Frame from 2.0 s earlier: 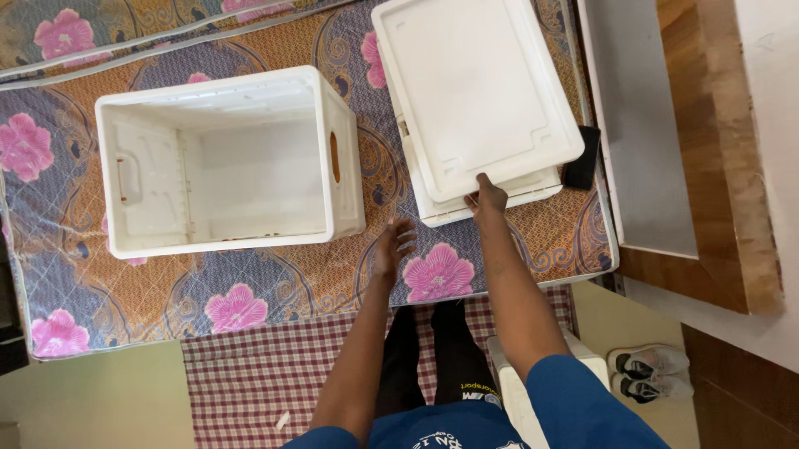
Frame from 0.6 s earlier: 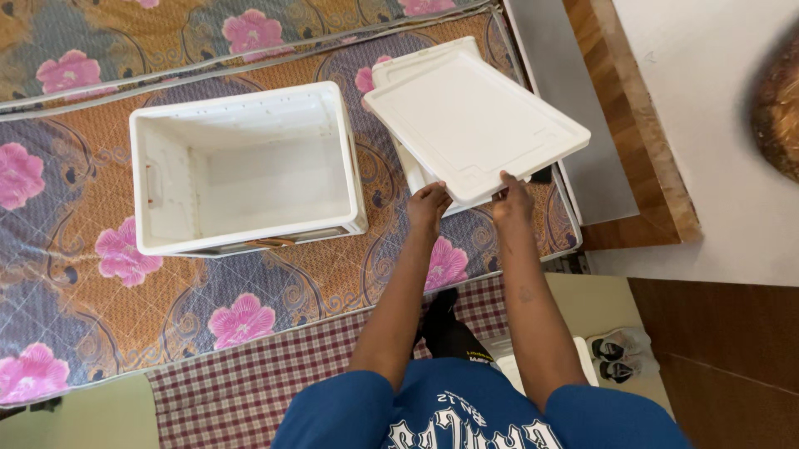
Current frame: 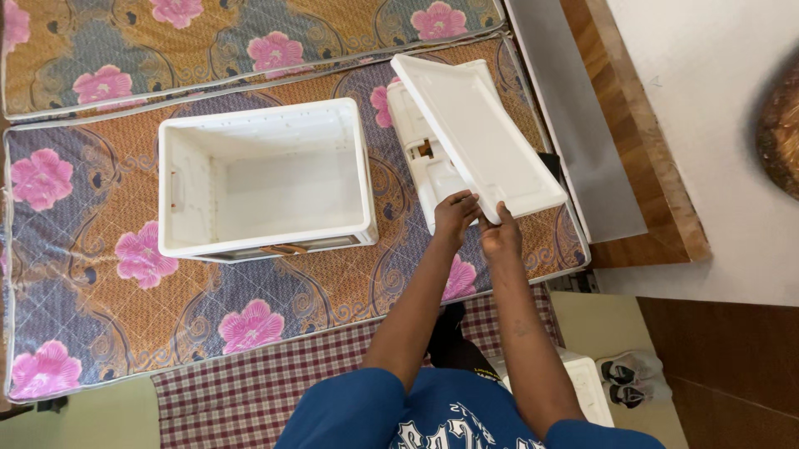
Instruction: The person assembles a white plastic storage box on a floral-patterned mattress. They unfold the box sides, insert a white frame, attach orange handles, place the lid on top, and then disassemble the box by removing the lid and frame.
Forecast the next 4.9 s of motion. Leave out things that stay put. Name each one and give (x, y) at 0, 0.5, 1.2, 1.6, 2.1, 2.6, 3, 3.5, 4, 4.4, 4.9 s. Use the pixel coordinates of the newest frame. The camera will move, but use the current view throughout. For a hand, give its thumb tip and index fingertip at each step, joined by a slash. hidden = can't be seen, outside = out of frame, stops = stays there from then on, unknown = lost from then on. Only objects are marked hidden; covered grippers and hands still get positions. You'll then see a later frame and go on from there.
white rectangular plastic lid: (481, 137) (484, 126) (448, 130) (422, 141) (471, 174) (468, 266) (428, 294) (308, 293) (180, 283) (150, 248) (196, 173)
left hand: (473, 196)/(471, 193) (472, 172)/(472, 165) (413, 175)/(407, 161) (407, 198)/(383, 176) (420, 250)/(406, 220) (422, 344)/(414, 308) (398, 382)/(386, 345) (288, 389)/(274, 345) (71, 381)/(84, 336) (13, 333)/(43, 296) (104, 243)/(92, 229)
right hand: (503, 203)/(498, 200) (530, 195)/(527, 192) (554, 221)/(556, 210) (484, 215)/(495, 202) (538, 274)/(545, 244) (610, 373)/(630, 329) (604, 391)/(621, 348) (493, 391)/(524, 343) (370, 360)/(405, 322) (330, 317)/(363, 278) (343, 211)/(357, 189)

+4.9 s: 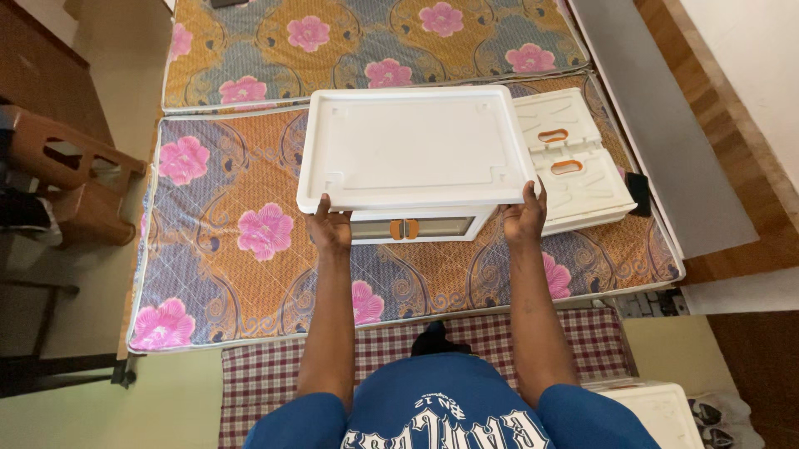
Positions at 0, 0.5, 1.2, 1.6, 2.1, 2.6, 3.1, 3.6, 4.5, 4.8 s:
white rectangular plastic lid: (413, 145) (404, 147) (401, 152) (396, 151) (396, 157) stops
left hand: (326, 196)/(310, 187) (327, 194)/(311, 186) (324, 201)/(319, 198) (318, 205)/(308, 203) (313, 206)/(304, 204) (314, 210)/(307, 206) (315, 212)/(308, 210) (321, 207)/(307, 200) (324, 203)/(310, 182) (318, 202)/(312, 176)
right hand: (531, 181)/(533, 169) (501, 182)/(509, 174) (490, 189)/(497, 185) (483, 186)/(492, 181) (481, 192)/(488, 186) (480, 198)/(486, 192) (480, 198)/(486, 190) (473, 198)/(488, 184) (473, 195)/(483, 173) (474, 190)/(484, 167)

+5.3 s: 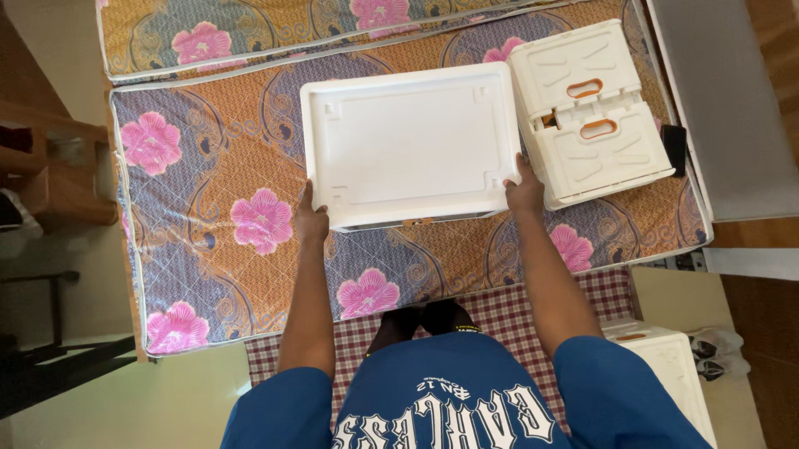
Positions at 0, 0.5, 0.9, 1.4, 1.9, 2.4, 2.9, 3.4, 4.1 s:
left hand: (322, 210)/(307, 181) (358, 214)/(357, 208) (389, 224)/(393, 210) (387, 224)/(390, 211) (370, 183)/(354, 158) (351, 156)/(307, 118) (352, 159)/(304, 123) (327, 181)/(297, 161) (315, 182)/(305, 178)
right hand: (505, 182)/(520, 153) (488, 195)/(494, 186) (441, 214)/(442, 207) (441, 215)/(443, 206) (462, 171)/(482, 146) (464, 137)/(504, 97) (464, 142)/(498, 109) (494, 153)/(514, 149) (499, 155)/(507, 156)

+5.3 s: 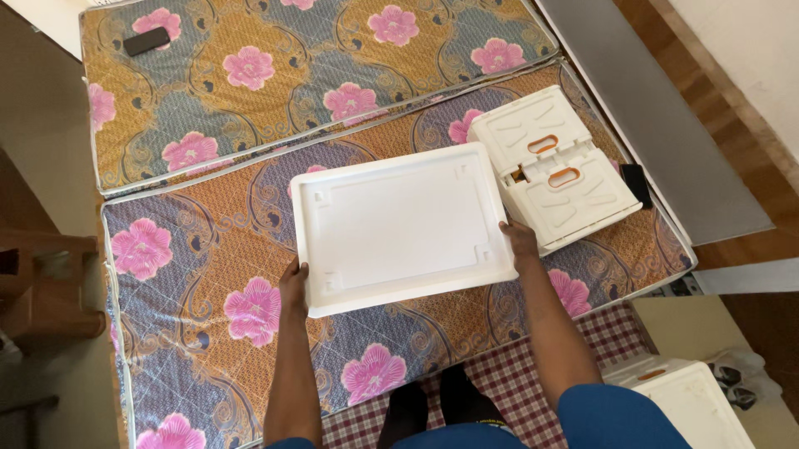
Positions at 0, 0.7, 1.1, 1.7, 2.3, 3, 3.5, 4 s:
white rectangular plastic lid: (402, 228) (452, 235) (510, 274) (593, 343) (669, 417) outside outside outside
left hand: (305, 266)/(304, 254) (325, 262)/(331, 247) (375, 290)/(379, 272) (455, 353)/(464, 323) (531, 379)/(540, 349) (706, 411)/(713, 391) (795, 430)/outside outside
right hand: (499, 223)/(497, 221) (582, 263)/(577, 257) (655, 321)/(647, 317) (752, 417)/(741, 409) outside outside outside outside

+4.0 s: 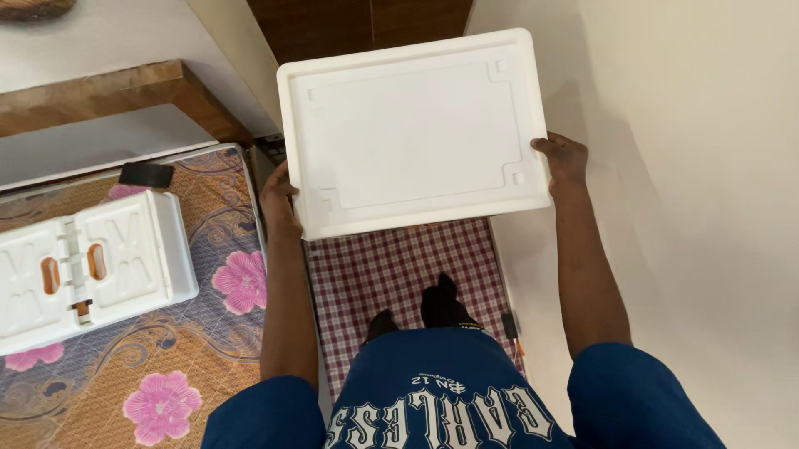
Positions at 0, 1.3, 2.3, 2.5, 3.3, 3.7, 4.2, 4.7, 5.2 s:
white rectangular plastic lid: (413, 135) (431, 100) (425, 99) (422, 100) (412, 101) (455, 105) stops
left hand: (294, 190)/(291, 161) (357, 159)/(351, 141) (372, 161)/(358, 153) (376, 165)/(360, 158) (368, 176)/(349, 165) (348, 180)/(338, 179) (288, 188)/(289, 172) (219, 237)/(229, 195) (114, 403)/(117, 324)
right hand: (532, 144)/(536, 136) (522, 89)/(524, 82) (509, 94)/(513, 84) (505, 96)/(511, 86) (498, 104)/(505, 101) (496, 103)/(510, 98) (497, 91)/(499, 84) (517, 95)/(509, 72) (503, 201)/(483, 139)

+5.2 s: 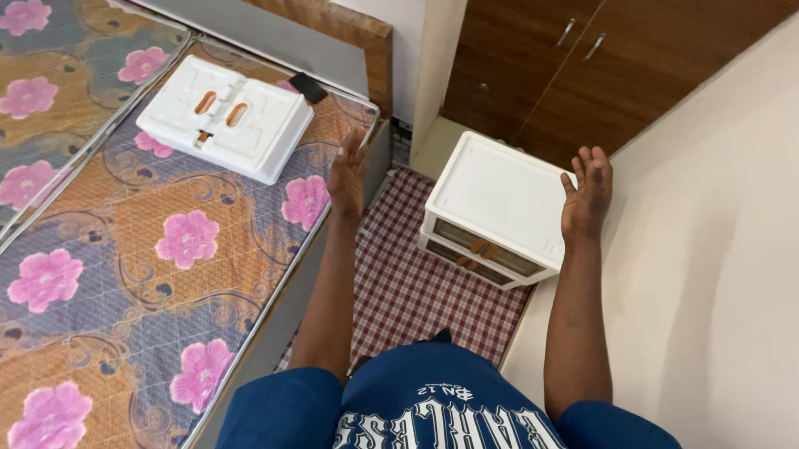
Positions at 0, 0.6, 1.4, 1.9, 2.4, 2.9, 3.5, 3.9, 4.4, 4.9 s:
left hand: (341, 154)/(352, 132) (234, 210)/(254, 180) (160, 243)/(187, 209) (170, 211)/(190, 181) (185, 188)/(196, 163) (179, 175)/(190, 154) (165, 145)/(180, 131) (170, 126)/(185, 118) (207, 137)/(219, 133) (224, 143)/(234, 145)
right hand: (599, 164)/(596, 150) (489, 193)/(494, 169) (389, 200)/(396, 176) (384, 140)/(389, 123) (377, 98)/(375, 88) (344, 87)/(345, 83) (300, 80)/(308, 79) (283, 73)/(295, 75) (289, 99)/(297, 106) (301, 130)/(312, 132)

